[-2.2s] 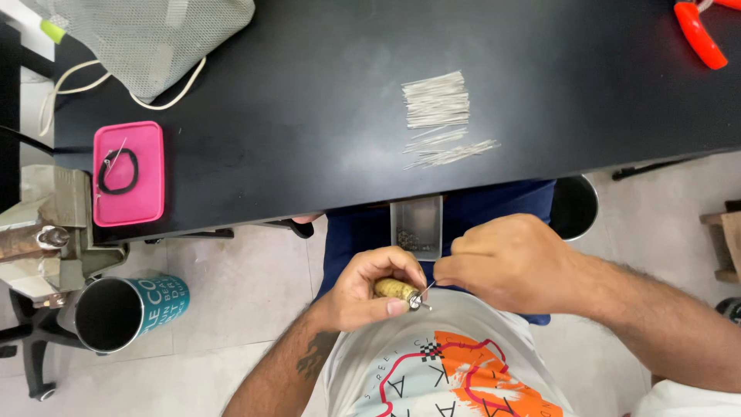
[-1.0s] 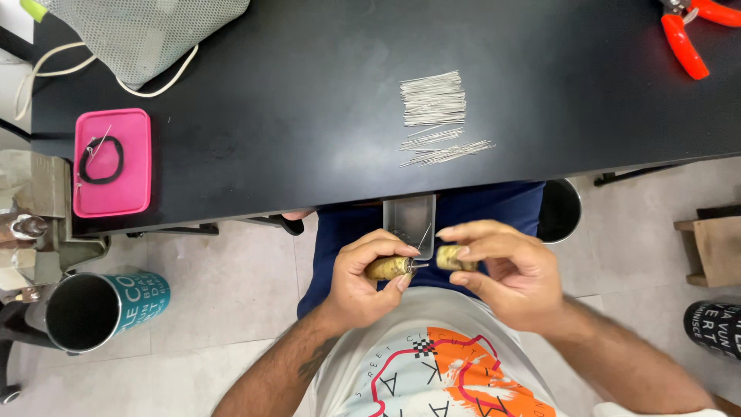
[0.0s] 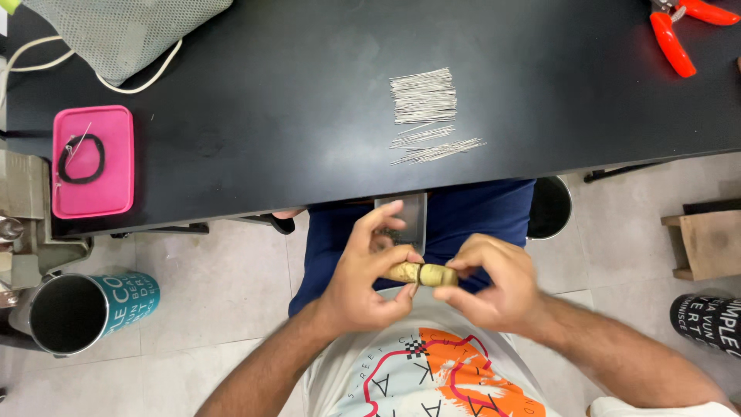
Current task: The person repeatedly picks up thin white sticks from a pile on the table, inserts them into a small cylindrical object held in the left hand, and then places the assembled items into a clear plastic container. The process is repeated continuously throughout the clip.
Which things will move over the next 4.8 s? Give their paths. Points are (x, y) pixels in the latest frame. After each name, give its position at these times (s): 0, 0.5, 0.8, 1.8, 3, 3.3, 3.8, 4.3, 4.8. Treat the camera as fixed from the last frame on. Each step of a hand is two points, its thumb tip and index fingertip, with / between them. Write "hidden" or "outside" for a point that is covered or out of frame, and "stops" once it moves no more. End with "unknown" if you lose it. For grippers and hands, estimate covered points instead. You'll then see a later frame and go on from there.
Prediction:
yellowish handle tool with metal pin: (402, 272) hidden hidden hidden (394, 235) (389, 247) (381, 278) (386, 288) (375, 268)
short yellowish cylindrical winding tool: (438, 276) (429, 262) (430, 264) (428, 252) (483, 177) (458, 154) (457, 182) (455, 213) (454, 250)
thin white wire stick: (415, 291) (424, 244) hidden hidden hidden hidden hidden hidden hidden
thin white wire stick: hidden hidden hidden hidden hidden (423, 157) (426, 204) (431, 270) (405, 231)
left hand: (415, 281)/(417, 258) (398, 263)/(417, 248) (401, 262)/(426, 240) (397, 253)/(421, 225) (403, 240)/(401, 222) (399, 246)/(400, 229) (385, 279)/(393, 255) (388, 301)/(404, 277) (398, 275)/(396, 253)
right hand: (433, 294)/(439, 269) (423, 291)/(417, 240) (434, 240)/(446, 275) (428, 228)/(440, 267) (459, 181)/(453, 167) (444, 155)/(446, 150) (437, 239)/(441, 239) (435, 284)/(422, 281) (449, 260)/(442, 239)

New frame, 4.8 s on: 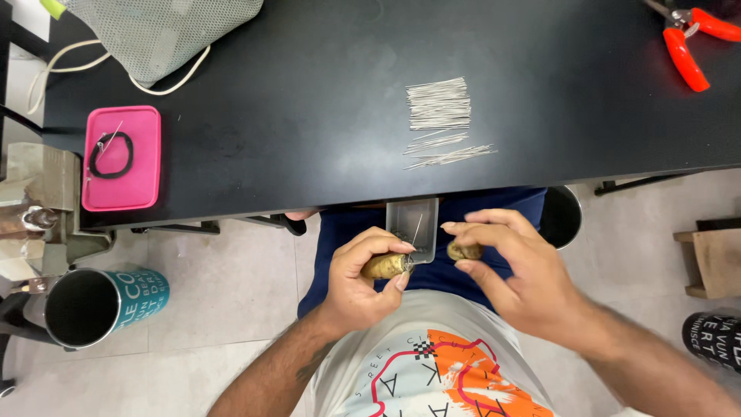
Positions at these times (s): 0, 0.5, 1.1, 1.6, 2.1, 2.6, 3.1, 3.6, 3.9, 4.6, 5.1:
yellowish handle tool with metal pin: (387, 265) (398, 266) (421, 270) hidden hidden hidden hidden (414, 255) (407, 255) (392, 255) (397, 290)
short yellowish cylindrical winding tool: (464, 250) (453, 257) (447, 271) (435, 260) (427, 255) (430, 253) (434, 255) (469, 223) (498, 192) (484, 155) (487, 193)
thin white wire stick: (417, 231) (427, 253) (420, 255) (434, 244) hidden hidden hidden hidden hidden hidden hidden
thin white wire stick: hidden hidden hidden hidden hidden hidden hidden hidden hidden (438, 158) (436, 270)
left hand: (409, 272)/(408, 251) (415, 269)/(418, 250) (421, 286)/(425, 269) (408, 257)/(428, 228) (404, 249)/(420, 223) (398, 244)/(420, 223) (400, 243)/(426, 221) (422, 254)/(418, 237) (414, 236)/(414, 226) (401, 256)/(407, 230) (398, 302)/(415, 276)
right hand: (459, 260)/(453, 239) (461, 265)/(467, 246) (447, 237)/(471, 292) (437, 264)/(442, 246) (433, 257)/(437, 244) (430, 247)/(438, 247) (434, 237)/(445, 262) (465, 228)/(455, 208) (474, 195)/(467, 189) (461, 153)/(458, 151) (441, 275)/(433, 280)

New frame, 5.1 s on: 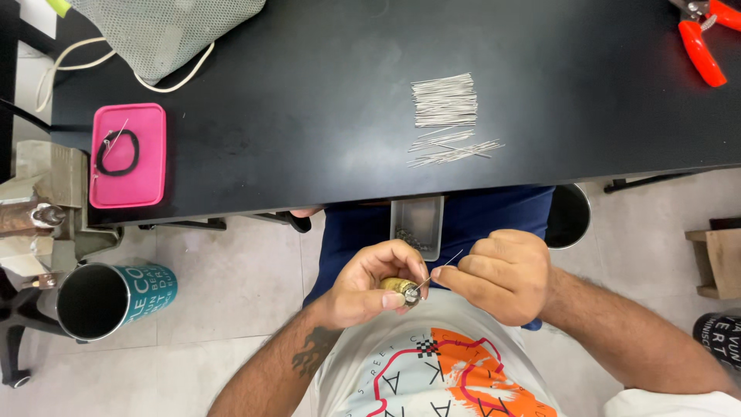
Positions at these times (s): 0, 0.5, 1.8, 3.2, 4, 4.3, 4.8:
yellowish handle tool with metal pin: (401, 288) (390, 264) (424, 268) hidden (413, 253) (423, 247) (407, 243)
short yellowish cylindrical winding tool: (492, 191) (495, 236) (457, 268) (436, 244) (440, 244) (486, 218) (479, 155)
thin white wire stick: (440, 269) (425, 245) (430, 249) (422, 256) hidden hidden hidden
left hand: (401, 301)/(419, 274) (399, 273)/(408, 251) (428, 275)/(430, 269) (408, 242)/(421, 232) (414, 250)/(426, 219) (429, 244)/(427, 234) (416, 245)/(416, 224)
right hand: (445, 274)/(437, 279) (466, 250)/(470, 221) (453, 235)/(484, 286) (442, 248)/(440, 233) (435, 240)/(437, 252) (484, 221)/(465, 199) (464, 156)/(464, 153)

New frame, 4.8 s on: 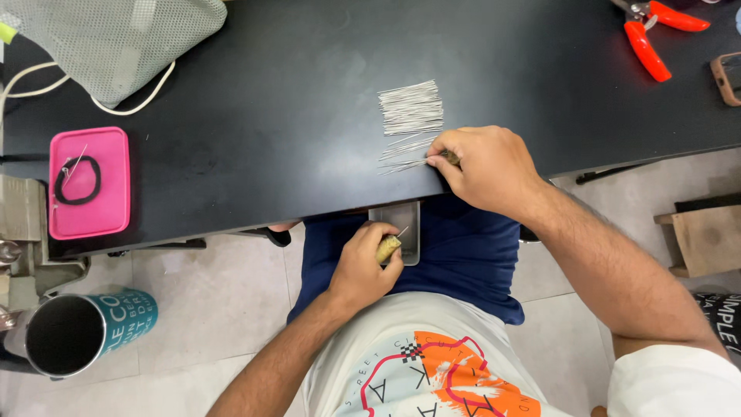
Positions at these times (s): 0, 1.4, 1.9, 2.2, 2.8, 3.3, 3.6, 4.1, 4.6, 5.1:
yellowish handle tool with metal pin: (387, 248) (364, 270) (377, 269) (386, 274) hidden hidden hidden hidden (394, 260) (386, 258)
short yellowish cylindrical winding tool: (449, 158) (445, 240) (432, 258) (420, 276) (418, 261) (414, 257) (421, 258) (420, 253) (420, 250) (471, 190)
thin white wire stick: (411, 163) (393, 251) (401, 259) (404, 281) (404, 275) (404, 270) hidden hidden hidden hidden
left hand: (396, 249)/(395, 228) (387, 280)/(385, 258) (395, 274)/(393, 254) (404, 282)/(403, 258) (388, 254)/(405, 247) (389, 256)/(400, 244) (390, 259)/(415, 245) (390, 257)/(412, 246) (394, 257)/(405, 228) (399, 239)/(396, 230)
right hand: (435, 159)/(435, 156) (444, 250)/(423, 231) (435, 271)/(442, 242) (433, 286)/(428, 281) (408, 301)/(413, 239) (413, 281)/(421, 245) (426, 244)/(442, 278) (425, 237)/(441, 275) (417, 245)/(423, 256) (457, 196)/(442, 181)

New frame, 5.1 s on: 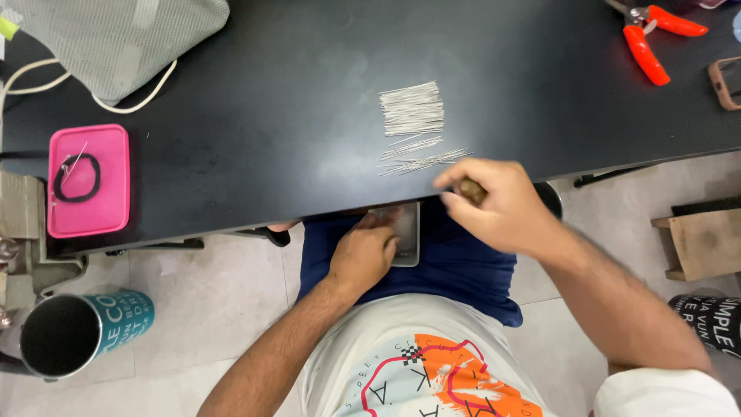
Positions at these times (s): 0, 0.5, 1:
yellowish handle tool with metal pin: (386, 257) (381, 256) (371, 295)
short yellowish cylindrical winding tool: (470, 189) (451, 158) hidden
thin white wire stick: hidden (412, 166) (409, 281)
left hand: (399, 238)/(396, 230) (396, 258)/(397, 236) (380, 301)/(393, 278)
right hand: (457, 195)/(441, 180) (434, 158)/(432, 157) (424, 255)/(422, 261)

